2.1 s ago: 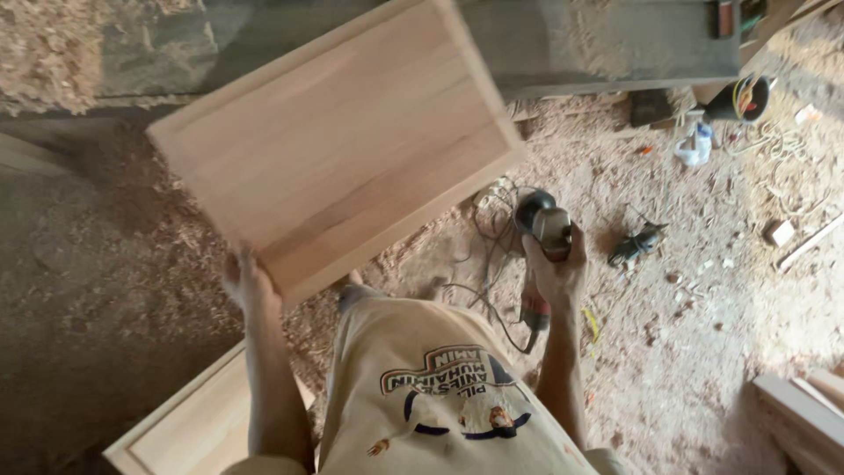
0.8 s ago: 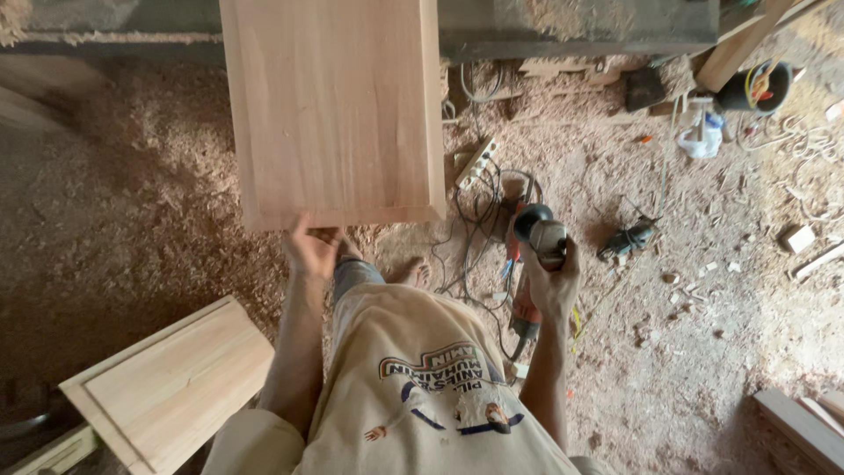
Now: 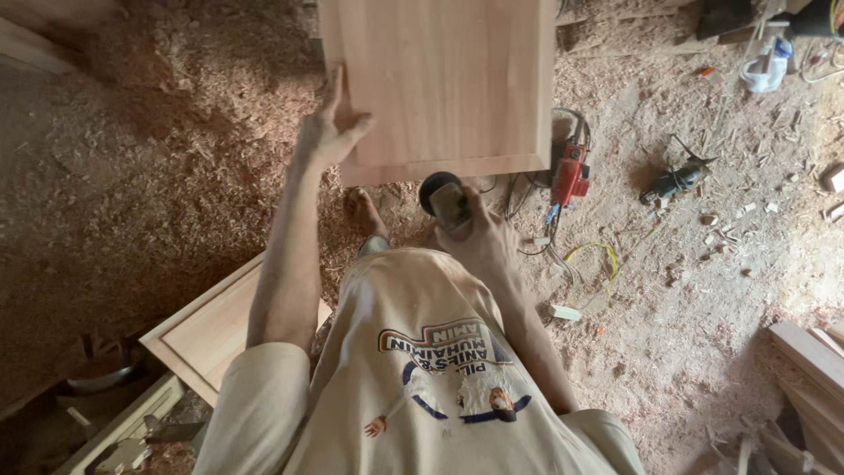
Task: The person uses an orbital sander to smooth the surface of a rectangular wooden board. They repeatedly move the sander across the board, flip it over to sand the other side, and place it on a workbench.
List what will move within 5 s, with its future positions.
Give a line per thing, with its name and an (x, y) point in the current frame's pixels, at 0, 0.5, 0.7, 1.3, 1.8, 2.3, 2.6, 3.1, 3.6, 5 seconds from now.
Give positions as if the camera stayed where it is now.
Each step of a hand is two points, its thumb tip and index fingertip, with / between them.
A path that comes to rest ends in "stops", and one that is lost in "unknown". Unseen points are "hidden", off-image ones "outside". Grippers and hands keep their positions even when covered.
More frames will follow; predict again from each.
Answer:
red angle grinder with sanding disc: (456, 220) (390, 211) (393, 211) (513, 201) (550, 205) (539, 196) (585, 202) (561, 193) (529, 197) (579, 196)
reddish bevelled wooden panel: (438, 53) (450, 49) (448, 46) (433, 62) (426, 48) (427, 42) (427, 41) (419, 34) (418, 35) (423, 45)
left hand: (368, 121)/(330, 64) (386, 112)/(343, 59) (383, 113)/(344, 61) (362, 114)/(328, 60) (370, 117)/(330, 61) stops
right hand: (443, 227)/(468, 183) (382, 219)/(393, 169) (389, 220)/(399, 170) (504, 204)/(520, 167) (538, 213)/(563, 181) (531, 202)/(553, 164) (564, 204)/(597, 171) (550, 199)/(576, 166) (524, 205)/(546, 166) (566, 203)/(592, 172)

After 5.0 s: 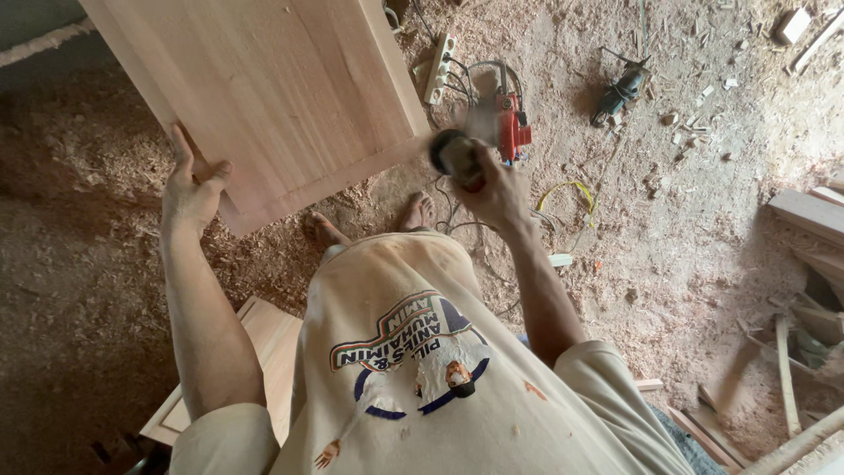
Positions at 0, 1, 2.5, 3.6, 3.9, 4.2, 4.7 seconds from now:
red angle grinder with sanding disc: (467, 170) (363, 210) (318, 223) (408, 185) (494, 160) (524, 180) (525, 154)
reddish bevelled wooden panel: (256, 74) (296, 81) (341, 58) (319, 59) (312, 61) (289, 58) (300, 42)
left hand: (232, 164)/(169, 123) (234, 159)/(175, 123) (263, 142)/(204, 101) (245, 147)/(192, 101) (248, 154)/(196, 115) (279, 226)/(278, 226) (464, 220)/(459, 201)
right hand: (456, 181)/(472, 143) (354, 221)/(354, 172) (309, 235)/(319, 189) (398, 195)/(408, 152) (478, 165)/(507, 134) (515, 156)/(548, 136) (556, 107)/(541, 104)

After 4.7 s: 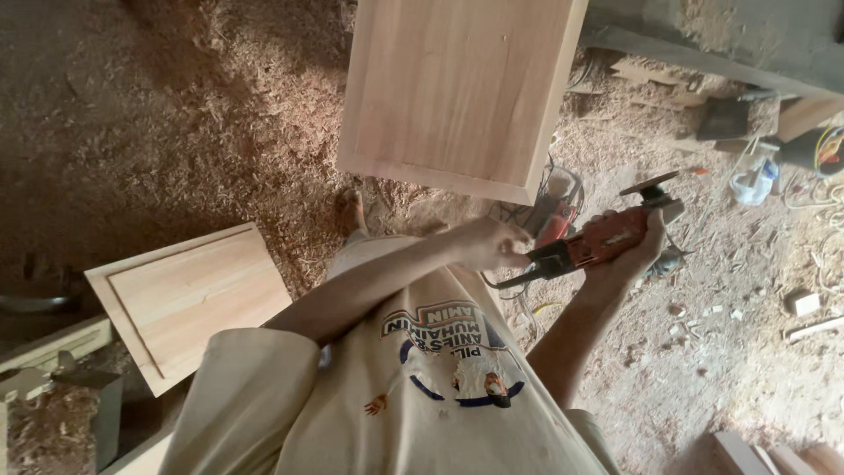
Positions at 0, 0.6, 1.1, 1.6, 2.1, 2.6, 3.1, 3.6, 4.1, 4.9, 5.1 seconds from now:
red angle grinder with sanding disc: (604, 237) (595, 268) (606, 316) (602, 318) (569, 294) (566, 289) (569, 302) (591, 299) (619, 298) (575, 241) (576, 256)
reddish bevelled wooden panel: (462, 66) (462, 66) (462, 66) (462, 66) (487, 44) (490, 76) (477, 69) (472, 42) (437, 57) (240, 249) (259, 279)
left hand: (520, 261)/(520, 246) (508, 271)/(510, 257) (475, 237)/(477, 237) (475, 235)/(475, 237) (376, 145)/(372, 148) (369, 182)/(370, 194) (366, 180)/(368, 186) (443, 177)/(447, 174) (412, 174)/(413, 164) (269, 356)/(265, 353) (277, 340)/(266, 343)
right hand: (656, 214)/(639, 207) (629, 250)/(622, 247) (646, 307)/(639, 305) (641, 307)/(633, 303) (608, 281)/(597, 278) (602, 272)/(595, 266) (605, 284)/(596, 280) (629, 285)/(624, 281) (654, 280)/(643, 278) (600, 209)/(587, 206) (602, 228)/(591, 225)

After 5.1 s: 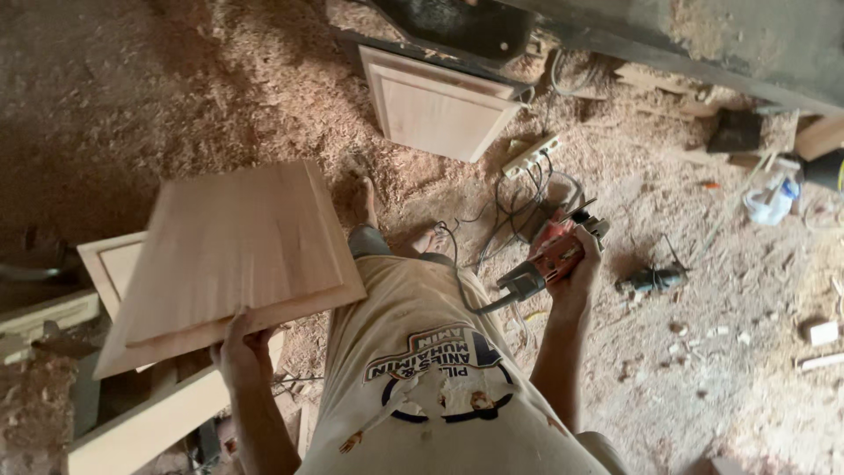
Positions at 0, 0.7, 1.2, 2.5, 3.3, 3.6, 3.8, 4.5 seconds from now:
red angle grinder with sanding disc: (554, 257) (590, 341) (625, 387) (607, 334) (464, 269) (427, 267) (471, 255) (476, 296)
reddish bevelled wooden panel: (235, 257) (383, 201) (444, 173) (434, 147) stops
pale bevelled wooden panel: (113, 268) (113, 268) (113, 268) (113, 268) (113, 268) outside (3, 300) (135, 258)
left hand: (242, 317)/(231, 320) (365, 232)/(366, 225) (450, 189)/(448, 181) (372, 244)/(372, 240) (233, 326)/(231, 321) (161, 342)/(143, 345) (154, 324)/(106, 333) (217, 262)/(189, 263)
right hand: (581, 230)/(571, 226) (626, 323)/(623, 316) (663, 373)/(663, 366) (638, 316)/(626, 308) (478, 245)/(469, 244) (432, 241)/(432, 236) (476, 213)/(472, 220) (492, 259)/(487, 257)

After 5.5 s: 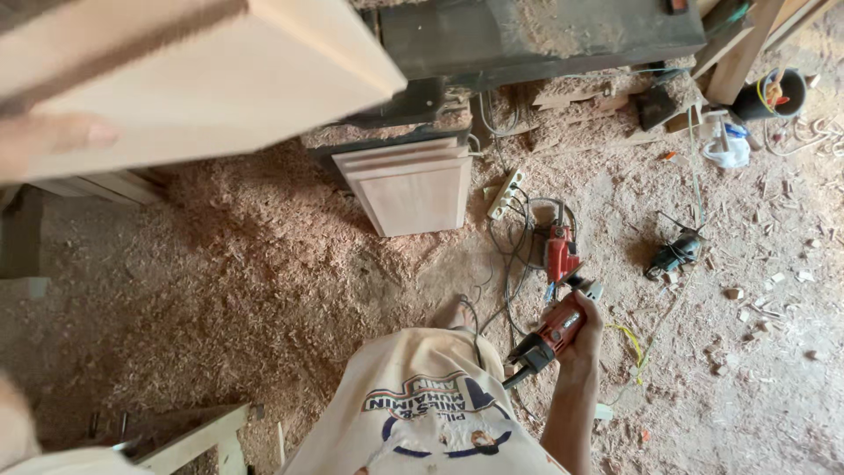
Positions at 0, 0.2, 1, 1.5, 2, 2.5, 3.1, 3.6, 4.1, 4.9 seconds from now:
red angle grinder with sanding disc: (559, 326) (579, 327) (594, 308) (585, 294) (570, 275) (509, 235) (468, 240) (445, 234) (339, 253) (419, 242)
pale bevelled wooden panel: (198, 73) (298, 19) (369, 97) (358, 85) (327, 125) (327, 125) (327, 125) (327, 125) (356, 138) (356, 139)
left hand: (169, 157)/(135, 124) (233, 47)/outside (392, 202)/(416, 179) (372, 196)/(398, 159) (433, 242)/(439, 217) (458, 280)/(464, 286) (432, 298)/(435, 295) (335, 224)/(341, 227) (341, 192)/(307, 160) (316, 196)/(296, 164)
right hand: (580, 294)/(569, 292) (602, 294)/(592, 294) (619, 280)/(608, 280) (610, 266)/(597, 266) (597, 241)/(581, 237) (533, 197)/(516, 206) (491, 200)/(481, 208) (425, 235)/(455, 209) (336, 265)/(342, 224) (411, 249)/(423, 214)

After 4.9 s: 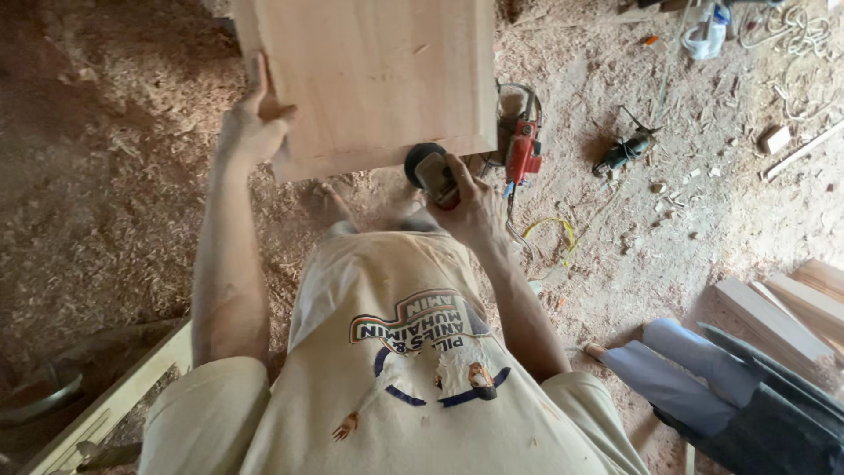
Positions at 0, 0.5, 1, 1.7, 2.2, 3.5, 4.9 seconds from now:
red angle grinder with sanding disc: (440, 187) (503, 193) (433, 187) (501, 182) (543, 178) (413, 190) (465, 169)
pale bevelled wooden panel: (369, 46) (387, 53) (413, 42) (418, 35) (417, 33) (446, 38) (452, 29)
left hand: (293, 112)/(257, 59) (298, 116)/(250, 58) (321, 109)/(276, 55) (322, 107)/(275, 52) (323, 108)/(275, 54) (371, 101)/(325, 44) (371, 92)/(330, 39)
right hand: (430, 196)/(447, 151) (490, 199)/(516, 165) (428, 206)/(438, 155) (496, 195)/(514, 161) (530, 183)/(557, 153) (408, 202)/(417, 156) (463, 182)/(475, 139)

